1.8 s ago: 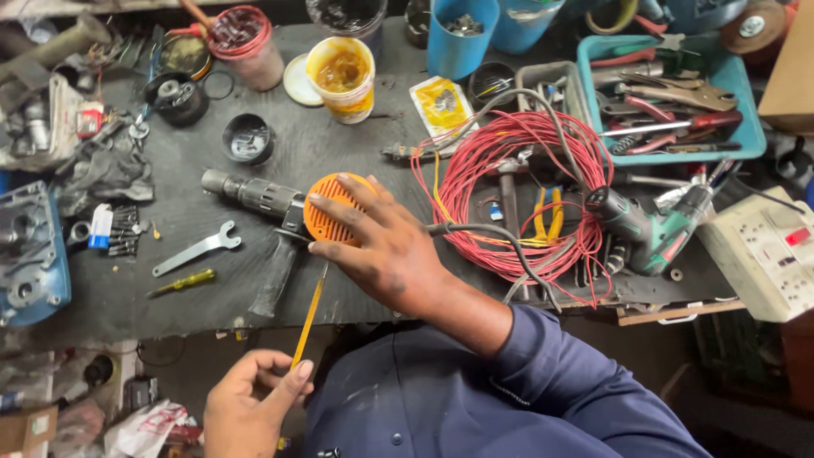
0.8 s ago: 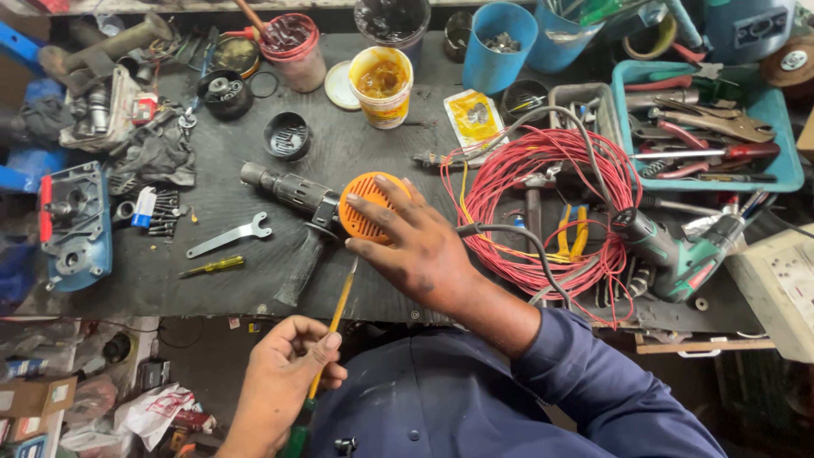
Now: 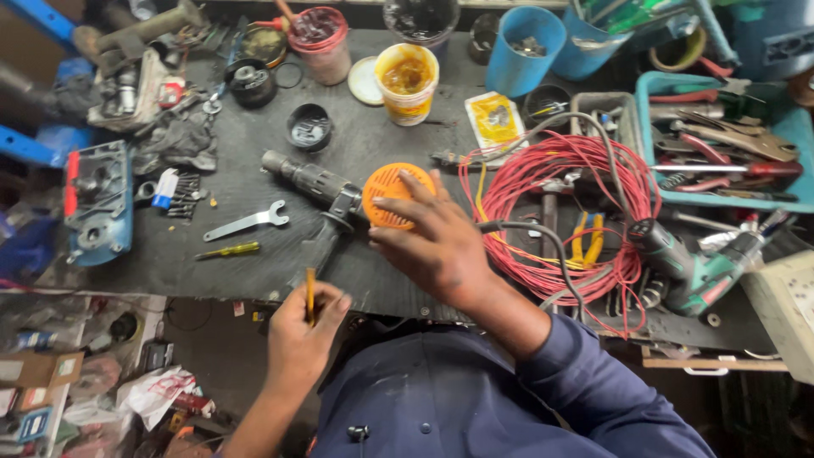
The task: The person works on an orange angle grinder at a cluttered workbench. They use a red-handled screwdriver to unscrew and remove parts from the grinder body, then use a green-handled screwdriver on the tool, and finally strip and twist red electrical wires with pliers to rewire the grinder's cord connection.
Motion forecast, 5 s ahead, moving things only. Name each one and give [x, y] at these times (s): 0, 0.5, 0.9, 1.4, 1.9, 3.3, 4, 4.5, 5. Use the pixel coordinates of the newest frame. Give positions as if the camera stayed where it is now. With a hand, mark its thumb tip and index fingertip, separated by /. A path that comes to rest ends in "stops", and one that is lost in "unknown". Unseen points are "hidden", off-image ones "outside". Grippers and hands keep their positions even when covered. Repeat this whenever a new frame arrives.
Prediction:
orange power tool: [390, 201] [383, 206] [383, 206] [376, 198] [373, 203] [339, 236] [279, 221] stops
green-handled screwdriver: [310, 298] [353, 242] [343, 238] [365, 259] [336, 255] [266, 159] [327, 176] [324, 176] [342, 195]
small black brush cap: hidden [424, 199] [419, 218] [397, 164] [391, 159] hidden hidden hidden hidden
left hand: [347, 296]/[340, 297] [388, 234]/[371, 230] [384, 239]/[370, 236] [385, 228]/[373, 216] [377, 248]/[363, 244] [281, 148]/[305, 120] [324, 235]/[326, 241] [325, 264]/[345, 253] [330, 274]/[341, 264]
right hand: [384, 247]/[378, 231] [423, 208]/[423, 192] [419, 226]/[421, 210] [399, 177]/[404, 163] [390, 170]/[395, 154] [325, 311]/[350, 263] [364, 207]/[395, 167] [255, 85]/[294, 107] [326, 220]/[336, 210]

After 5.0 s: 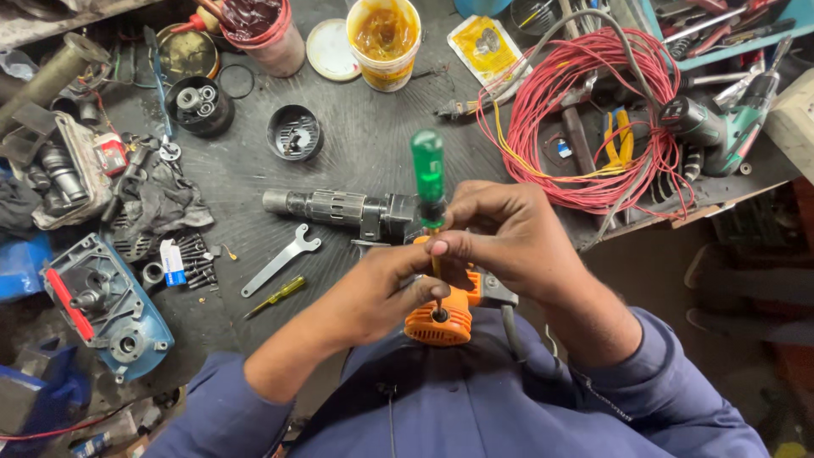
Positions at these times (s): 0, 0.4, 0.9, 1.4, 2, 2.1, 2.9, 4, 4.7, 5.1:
orange power tool: [452, 295] [457, 288] [443, 262] [442, 261] [441, 255] [441, 255] [443, 239] [446, 200] [454, 184] [454, 184]
green-handled screwdriver: [432, 214] [460, 218] [610, 171] [575, 142] [455, 167] [430, 149] [425, 136] stops
small carbon brush: hidden hidden [440, 316] [440, 316] [435, 293] [408, 259] hidden hidden hidden hidden
left hand: [452, 297]/[458, 282] [444, 322]/[438, 293] [429, 311]/[434, 291] [437, 325]/[434, 299] [425, 287]/[421, 287] [384, 238]/[389, 248] [306, 173]/[316, 159] [504, 272]/[475, 216] [496, 271]/[501, 244] [521, 272]/[538, 253]
right hand: [433, 249]/[435, 232] [451, 252]/[439, 225] [570, 198]/[561, 182] [559, 163]/[549, 148] [463, 174]/[455, 157] [443, 156]/[428, 144] [529, 255]/[508, 224] [506, 216]/[501, 201] [546, 208]/[543, 181] [689, 162]/[691, 172]

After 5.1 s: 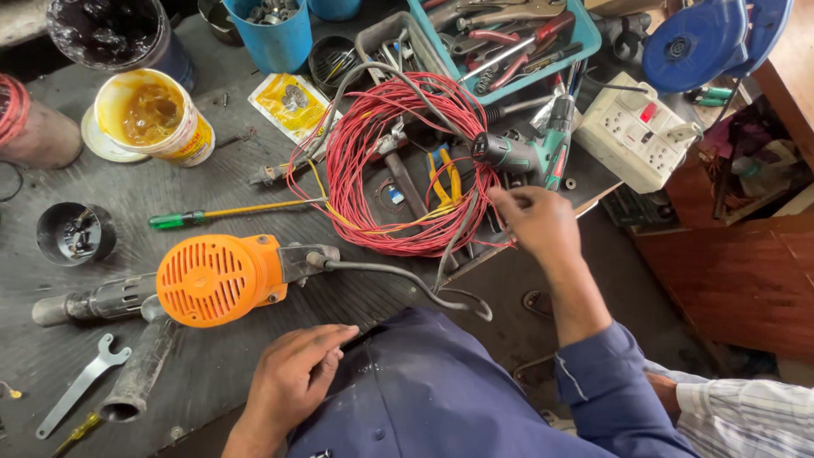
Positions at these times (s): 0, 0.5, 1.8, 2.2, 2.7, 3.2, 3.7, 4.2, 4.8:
left hand: [338, 350]/[349, 329] [454, 345]/[484, 312] [510, 258]/[491, 208] [501, 198]/[504, 169] [483, 174]/[483, 164] [453, 172]/[443, 173] [433, 199]/[429, 192] [432, 196]/[425, 187] [451, 207]/[453, 209]
right hand: [502, 195]/[510, 202] [514, 209]/[508, 190] [500, 176]/[500, 188] [501, 178]/[502, 192] [497, 192]/[496, 194] [466, 185]/[466, 168] [453, 190]/[460, 184] [458, 186]/[461, 181] [464, 199]/[462, 190]

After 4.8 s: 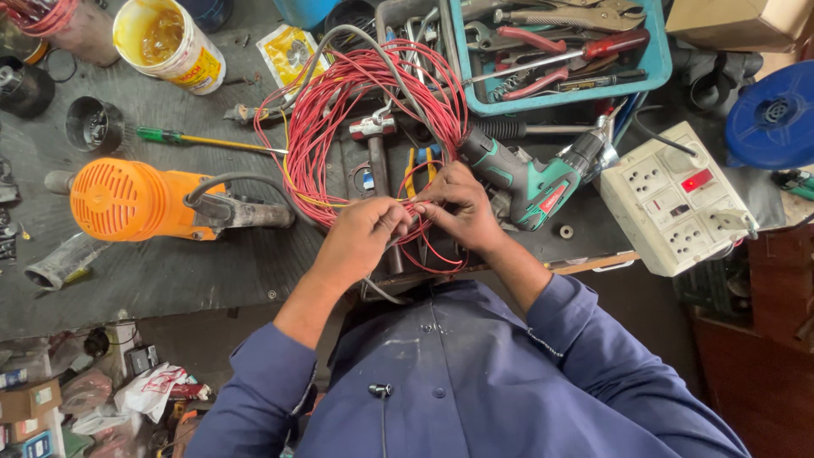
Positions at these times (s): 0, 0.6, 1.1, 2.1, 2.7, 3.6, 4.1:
coil of red wire: [371, 140] [365, 149] [366, 144] [363, 148] [366, 155] [357, 154] [384, 139]
left hand: [398, 211]/[403, 214] [439, 198]/[424, 165] [427, 180]/[435, 165] [430, 198]/[438, 183] [417, 170]/[411, 165] [443, 215]/[444, 181] [411, 157]/[417, 165]
right hand: [418, 208]/[419, 198] [477, 134]/[470, 135] [482, 204]/[484, 195] [452, 204]/[457, 183] [453, 207]/[455, 190] [483, 230]/[474, 217] [453, 199]/[460, 173]

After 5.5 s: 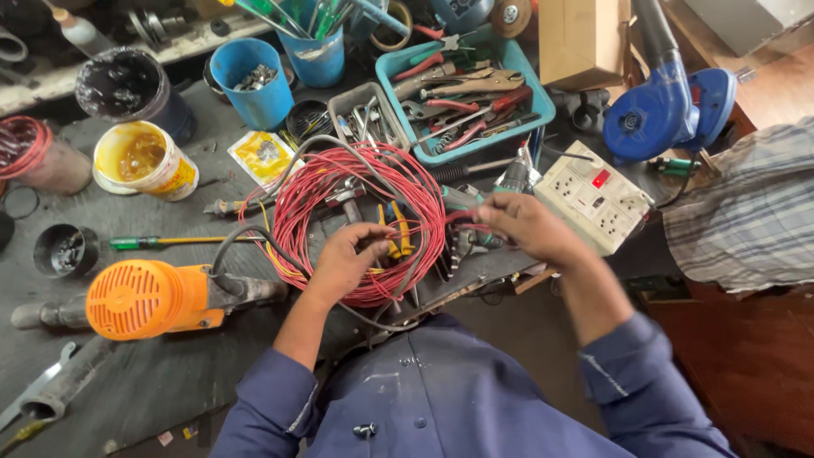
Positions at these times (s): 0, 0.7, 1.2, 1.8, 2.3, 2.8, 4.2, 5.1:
coil of red wire: [356, 225] [370, 208] [365, 205] [345, 229] [341, 246] [339, 248] [378, 246] [377, 250]
yellow-handled pliers: [394, 229] [394, 229] [394, 229] [471, 279] [378, 406] [353, 445] [409, 354] [454, 363]
left hand: [387, 245]/[392, 234] [476, 269]/[453, 208] [360, 286]/[382, 273] [396, 338]/[398, 311] [390, 443]/[411, 417] [370, 443]/[375, 438] [434, 357]/[437, 359] [482, 355]/[485, 345]
right hand: [483, 210]/[484, 220] [490, 246]/[476, 236] [412, 302]/[430, 279] [506, 315]/[512, 342] [422, 398]/[412, 380] [403, 380]/[392, 364] [478, 384]/[473, 362] [493, 338]/[496, 329]

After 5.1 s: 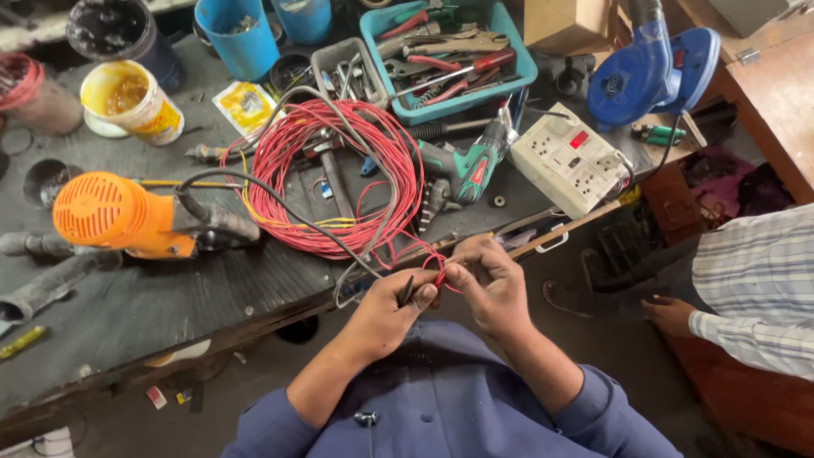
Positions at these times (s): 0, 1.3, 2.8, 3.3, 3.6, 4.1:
coil of red wire: [336, 179] [337, 177] [334, 175] [327, 174] [313, 181] [268, 203]
yellow-handled pliers: [406, 293] [391, 264] [329, 312] [306, 322] [303, 331] [218, 383]
left hand: [436, 290]/[442, 283] [423, 261]/[425, 258] [292, 264]/[313, 262] [340, 314]/[345, 306] [335, 337]/[343, 324] [267, 380]/[261, 365]
right hand: [445, 270]/[450, 263] [431, 249]/[430, 243] [480, 203]/[448, 206] [407, 274]/[396, 270] [333, 305]/[335, 300] [229, 387]/[239, 370]

